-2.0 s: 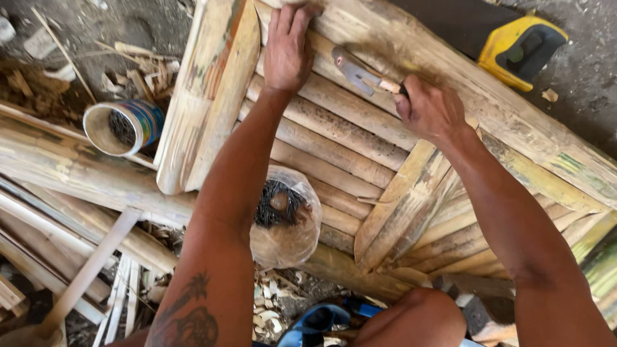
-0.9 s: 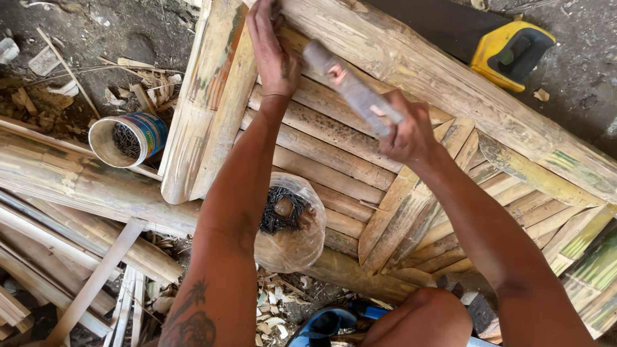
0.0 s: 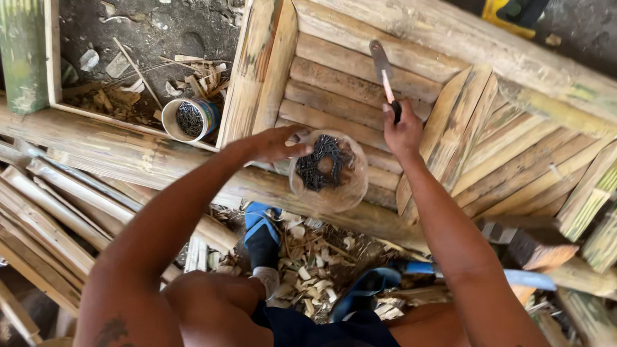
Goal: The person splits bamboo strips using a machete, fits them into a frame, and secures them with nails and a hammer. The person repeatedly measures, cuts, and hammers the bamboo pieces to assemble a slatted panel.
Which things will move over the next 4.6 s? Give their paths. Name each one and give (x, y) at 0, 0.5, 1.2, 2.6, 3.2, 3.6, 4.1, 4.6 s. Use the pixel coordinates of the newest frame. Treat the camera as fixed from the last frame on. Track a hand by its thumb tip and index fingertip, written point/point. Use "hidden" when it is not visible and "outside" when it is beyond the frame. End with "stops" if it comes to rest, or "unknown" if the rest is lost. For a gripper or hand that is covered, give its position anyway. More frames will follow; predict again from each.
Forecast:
claw hammer with black grip: (387, 85) (429, 175) stops
clear plastic tub of nails: (329, 171) (306, 188) hidden (315, 286) stops
pale split bamboo slat: hidden hidden hidden hidden (355, 214) (341, 211) (352, 217) (303, 202)
left hand: (312, 150)/(308, 125) (272, 186)/(280, 152) (220, 243)/(219, 231) unknown
right hand: (387, 110)/(394, 110) (396, 189)/(402, 180) (316, 279)/(313, 267) (356, 248)/(355, 223) (403, 236)/(409, 221) (399, 224)/(407, 223) (417, 248)/(422, 237) (439, 268)/(435, 267)

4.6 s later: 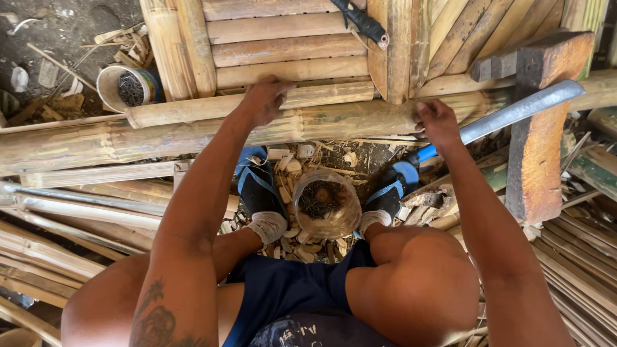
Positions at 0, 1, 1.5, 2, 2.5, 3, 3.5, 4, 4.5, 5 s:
pale split bamboo slat: (251, 104) (309, 70) (378, 37) (432, 17) (435, 22) (424, 22) (422, 23) (419, 31) (419, 31) (406, 40)
machete with blue handle: (501, 117) (565, 51) (563, 45) (606, 107) outside outside (593, 93) (554, 101) (575, 118) (567, 110)
orange-brown wooden chopping stool: (542, 130) (536, 118) (509, 114) (521, 111) stops
left hand: (280, 104)/(292, 84) (376, 84)/(383, 69) (436, 76)/(452, 74) (492, 101)/(486, 102) (480, 100)/(480, 91) (484, 102)/(477, 97) (476, 101)/(474, 89) (480, 98)/(474, 91) (480, 98)/(473, 91) (480, 101)/(472, 100)
right hand: (420, 106)/(419, 110) (506, 83)/(529, 81) (500, 91)/(521, 88) (535, 164)/(549, 160) (547, 151)/(560, 150) (551, 144)/(556, 144) (535, 147)/(537, 150) (512, 152)/(519, 154) (518, 156)/(526, 160) (510, 156)/(517, 158)

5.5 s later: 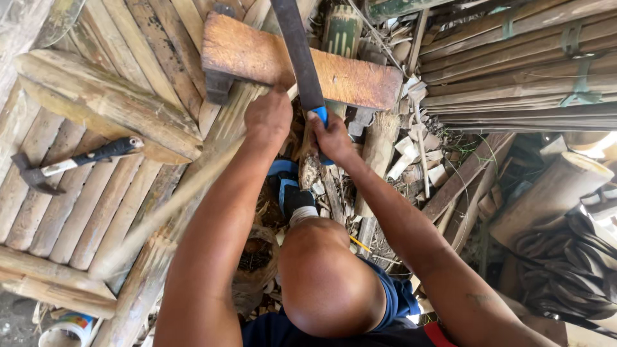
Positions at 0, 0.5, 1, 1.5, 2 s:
pale split bamboo slat: (193, 185) (133, 254) (104, 260) (98, 267) (99, 275)
machete with blue handle: (299, 58) (318, 59) (333, 59) (327, 60) (147, 92)
left hand: (280, 104)/(277, 108) (200, 155)/(190, 142) (146, 204)/(130, 186) (121, 260)/(91, 244) (120, 264)/(99, 247)
right hand: (313, 117)/(315, 119) (322, 114)/(326, 122) (329, 117)/(333, 118) (326, 115)/(333, 115) (188, 136)/(203, 124)

